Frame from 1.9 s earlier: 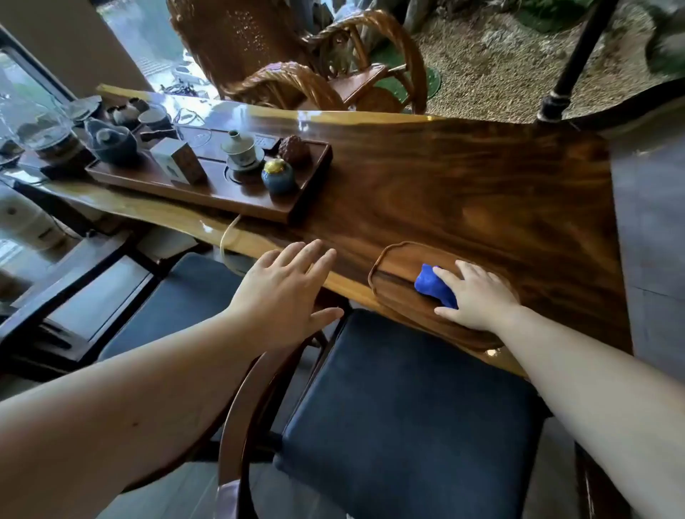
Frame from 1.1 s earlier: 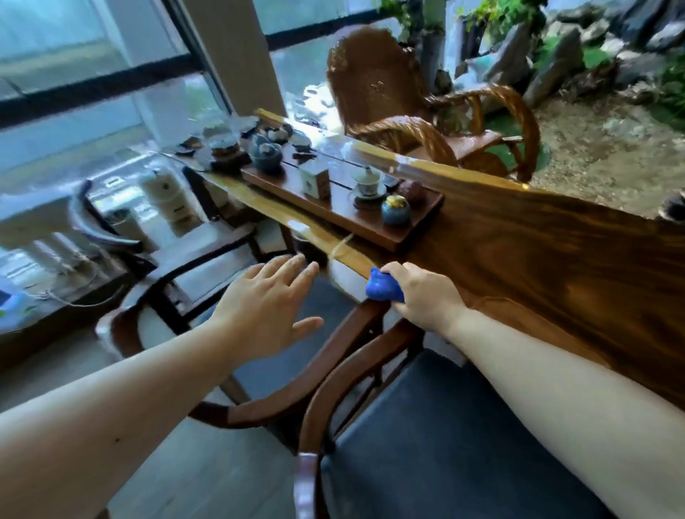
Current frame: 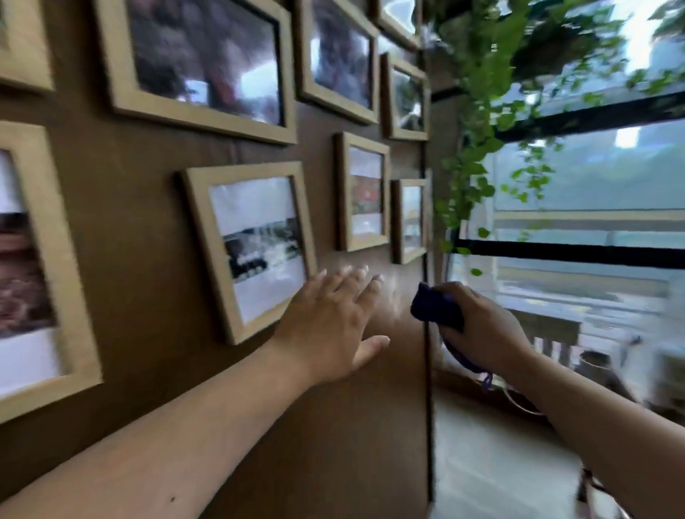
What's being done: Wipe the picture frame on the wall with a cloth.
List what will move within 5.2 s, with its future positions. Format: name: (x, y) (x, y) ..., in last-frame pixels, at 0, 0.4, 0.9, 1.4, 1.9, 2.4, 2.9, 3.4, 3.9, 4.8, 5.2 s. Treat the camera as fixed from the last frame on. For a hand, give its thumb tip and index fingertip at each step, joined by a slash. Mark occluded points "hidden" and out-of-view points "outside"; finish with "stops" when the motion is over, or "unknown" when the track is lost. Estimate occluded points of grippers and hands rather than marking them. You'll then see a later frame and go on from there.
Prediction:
blue cloth: (439, 310) (343, 283) outside outside outside outside outside outside outside outside outside
left hand: (389, 336)/(376, 272) (246, 301)/(226, 230) outside outside outside outside outside outside unknown
right hand: (440, 327)/(432, 292) (337, 293)/(332, 253) outside outside outside outside outside outside unknown

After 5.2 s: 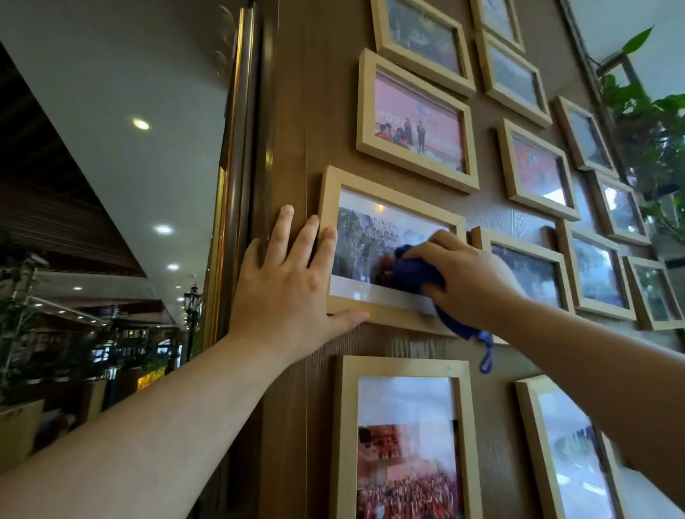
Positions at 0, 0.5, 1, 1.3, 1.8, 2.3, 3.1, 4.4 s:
blue cloth: (417, 274) (423, 293) (535, 273) (553, 280) (515, 274) (562, 284) (529, 305) (600, 411)
left hand: (373, 306)/(330, 223) (377, 306)/(329, 224) (472, 315)/(432, 243) (526, 323)/(494, 256) (532, 337)/(496, 263) (534, 339)/(496, 263) (532, 337)/(496, 263) (552, 451)/(527, 375)
right hand: (421, 281)/(407, 254) (431, 309)/(410, 285) (537, 276)/(521, 250) (554, 282)/(542, 257) (506, 271)/(502, 247) (555, 277)/(554, 262) (527, 311)/(516, 292) (587, 402)/(591, 382)

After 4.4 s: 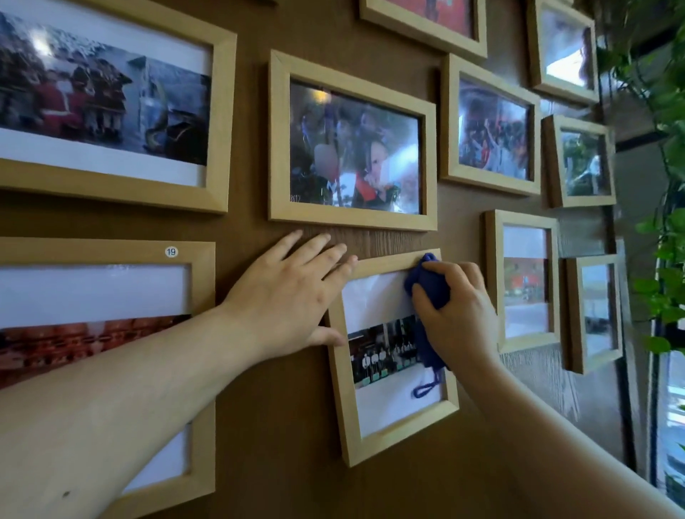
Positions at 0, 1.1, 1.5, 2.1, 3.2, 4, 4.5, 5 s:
blue cloth: (428, 294) (420, 356) (398, 410) (449, 340) (517, 129) (514, 123) (531, 149) (481, 149)
left hand: (341, 341)/(342, 259) (352, 335)/(364, 255) (352, 336)/(363, 255) (360, 325)/(367, 257) (482, 164)/(464, 106) (485, 168)/(459, 102) stops
right hand: (415, 285)/(427, 263) (407, 360)/(410, 337) (393, 435)/(389, 411) (444, 358)/(442, 333) (508, 118)/(512, 95) (508, 113)/(511, 96) (526, 143)/(526, 128) (474, 149)/(465, 130)

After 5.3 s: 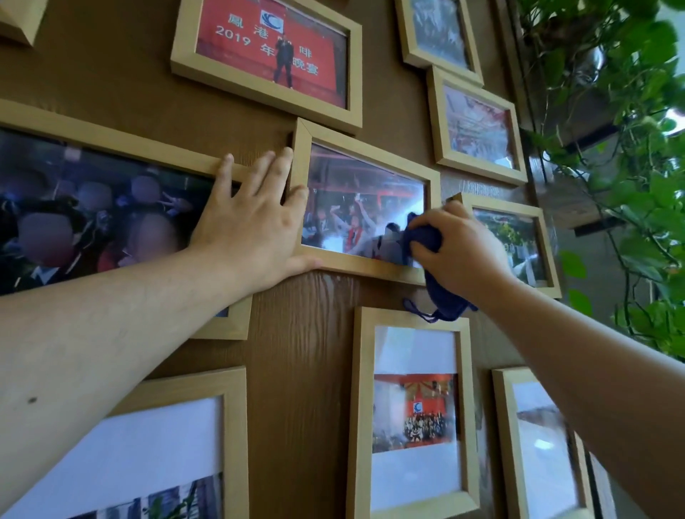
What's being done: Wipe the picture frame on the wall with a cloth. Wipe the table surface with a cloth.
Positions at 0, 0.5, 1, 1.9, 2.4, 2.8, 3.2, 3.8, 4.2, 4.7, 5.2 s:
blue cloth: (426, 248) (411, 357) (460, 371) (396, 451) (426, 480) (431, 480) (488, 488) hidden hidden hidden hidden
left hand: (328, 256)/(303, 176) (402, 391)/(394, 298) (396, 397)/(386, 300) (387, 387)/(387, 300) (382, 388)/(384, 302) (381, 388)/(384, 302) (389, 402)/(389, 321) outside unknown
right hand: (413, 240)/(411, 221) (398, 363)/(399, 332) (448, 374)/(451, 352) (385, 466)/(381, 429) (419, 491)/(415, 465) (426, 501)/(422, 479) (483, 507)/(477, 467) unknown

